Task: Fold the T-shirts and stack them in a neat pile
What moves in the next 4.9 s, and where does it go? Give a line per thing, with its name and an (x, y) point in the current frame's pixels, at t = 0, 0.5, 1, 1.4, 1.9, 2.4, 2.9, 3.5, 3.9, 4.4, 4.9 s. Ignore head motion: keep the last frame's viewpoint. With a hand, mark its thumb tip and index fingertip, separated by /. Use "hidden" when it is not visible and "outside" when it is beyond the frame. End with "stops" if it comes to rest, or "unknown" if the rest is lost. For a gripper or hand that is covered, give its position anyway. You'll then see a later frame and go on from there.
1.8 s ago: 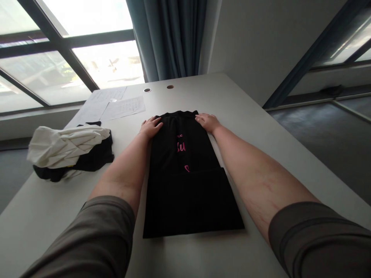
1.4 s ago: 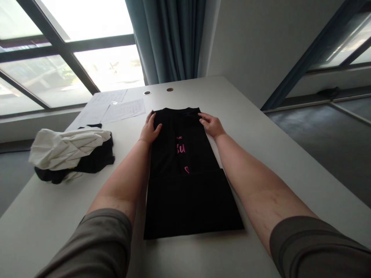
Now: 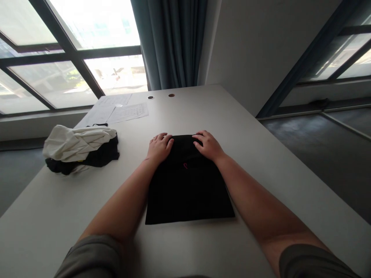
left hand: (172, 141)/(172, 137) (172, 145)/(170, 137) (157, 145)/(155, 139) (157, 146)/(157, 138) (155, 146)/(157, 142) (165, 160)/(168, 154) (151, 216)/(172, 209) (146, 206)/(159, 202) (142, 212)/(152, 205) (152, 166)/(151, 173) (151, 168)/(152, 158)
right hand: (194, 143)/(191, 137) (192, 147)/(192, 137) (205, 142)/(205, 138) (205, 142)/(203, 137) (203, 144)/(201, 137) (205, 151)/(201, 144) (224, 212)/(199, 202) (227, 198)/(216, 195) (238, 194)/(227, 194) (219, 161)/(216, 166) (213, 161)/(216, 161)

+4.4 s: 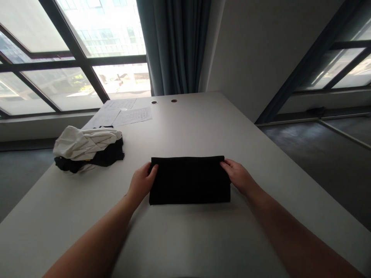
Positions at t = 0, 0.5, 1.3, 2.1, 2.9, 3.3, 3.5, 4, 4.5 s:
left hand: (156, 165)/(155, 172) (155, 168)/(156, 159) (182, 170)/(180, 159) (160, 161)/(164, 159) (157, 158)/(158, 162) (157, 158)/(159, 158) (176, 167)/(179, 161) (177, 171)/(179, 160) (163, 162)/(167, 158)
right hand: (219, 162)/(217, 167) (214, 162)/(216, 163) (191, 171)/(191, 158) (205, 162)/(205, 154) (210, 159)/(210, 157) (214, 156)/(210, 154) (203, 168)/(197, 157) (195, 172)/(195, 158) (205, 164)/(202, 155)

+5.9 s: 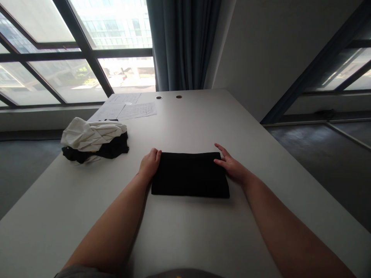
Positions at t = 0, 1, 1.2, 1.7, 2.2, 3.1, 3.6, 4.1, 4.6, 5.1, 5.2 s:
black T-shirt with pink print: (190, 175) (189, 159) (194, 147) (229, 120) (246, 121) (246, 120) (243, 113) (241, 111) stops
left hand: (160, 152)/(160, 155) (151, 157)/(148, 146) (151, 158)/(149, 147) (151, 159)/(151, 152) (151, 159)/(152, 152) (151, 160)/(152, 153) (152, 159)/(152, 154) (152, 157)/(152, 154) (119, 145)/(111, 135) (103, 140)/(87, 134) (102, 140)/(86, 135)
right hand: (215, 159)/(215, 145) (208, 147)/(203, 142) (212, 139)/(209, 134) (246, 127)/(248, 124) (259, 133)/(262, 131) (244, 137)/(245, 133) (241, 128)/(243, 124) unknown

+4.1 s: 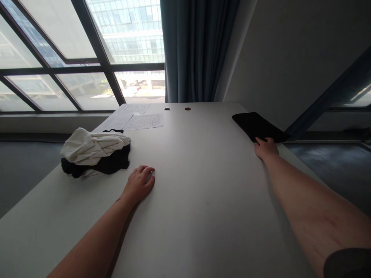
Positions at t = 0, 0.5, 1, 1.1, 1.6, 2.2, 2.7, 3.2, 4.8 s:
white T-shirt: (93, 146) (93, 146) (91, 145) (92, 145) (95, 146) (182, 167) (184, 167) (186, 172) (220, 178)
left hand: (153, 177)/(154, 171) (119, 159)/(111, 148) (102, 153)/(87, 146) (101, 153)/(85, 147) (111, 155)/(108, 151) (174, 190)/(179, 179) (166, 173)/(172, 168) (177, 178)/(179, 165) (176, 182)/(179, 172)

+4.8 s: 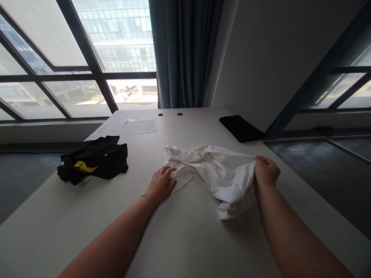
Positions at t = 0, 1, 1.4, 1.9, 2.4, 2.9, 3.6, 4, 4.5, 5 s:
white T-shirt: (212, 174) (207, 172) (206, 173) (205, 171) (206, 173) (200, 177) (185, 179) (184, 177) (185, 173) (181, 166)
left hand: (173, 181)/(176, 172) (168, 173)/(168, 172) (173, 189)/(172, 174) (174, 189)/(172, 175) (162, 173)/(161, 168) (189, 198)/(197, 180) (172, 179)/(170, 178) (164, 173)/(158, 166) (182, 206)/(188, 188) (165, 169)/(167, 170)
right hand: (259, 154)/(257, 155) (207, 177)/(200, 173) (211, 173)/(207, 175) (208, 173)/(204, 171) (252, 178)/(238, 173) (224, 186)/(217, 184) (216, 186)/(211, 176) (224, 173)/(223, 175) (227, 171)/(226, 170) (218, 187)/(213, 168)

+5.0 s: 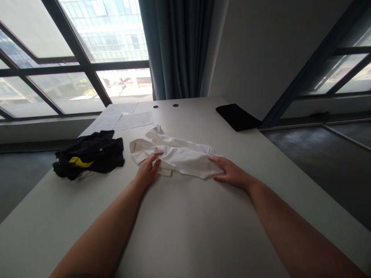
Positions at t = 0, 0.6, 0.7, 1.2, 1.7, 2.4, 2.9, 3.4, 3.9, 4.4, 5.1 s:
white T-shirt: (177, 157) (174, 158) (174, 158) (174, 159) (174, 161) (186, 189) (186, 169) (195, 166) (189, 161) (185, 164) (196, 166)
left hand: (161, 160)/(163, 161) (158, 158)/(157, 164) (158, 158)/(157, 165) (168, 181)/(168, 158) (172, 174)/(169, 163) (180, 196)/(187, 200) (145, 153)/(148, 147) (173, 169)/(166, 151) (167, 165)/(163, 151) unknown
right hand: (213, 175)/(209, 157) (212, 171)/(205, 163) (212, 173)/(205, 163) (211, 171)/(205, 160) (206, 175)/(203, 173) (202, 180)/(194, 179) (203, 177)/(203, 175) (224, 153)/(227, 157) (195, 183)/(191, 171) (210, 167)/(219, 171) (216, 166)/(215, 162)

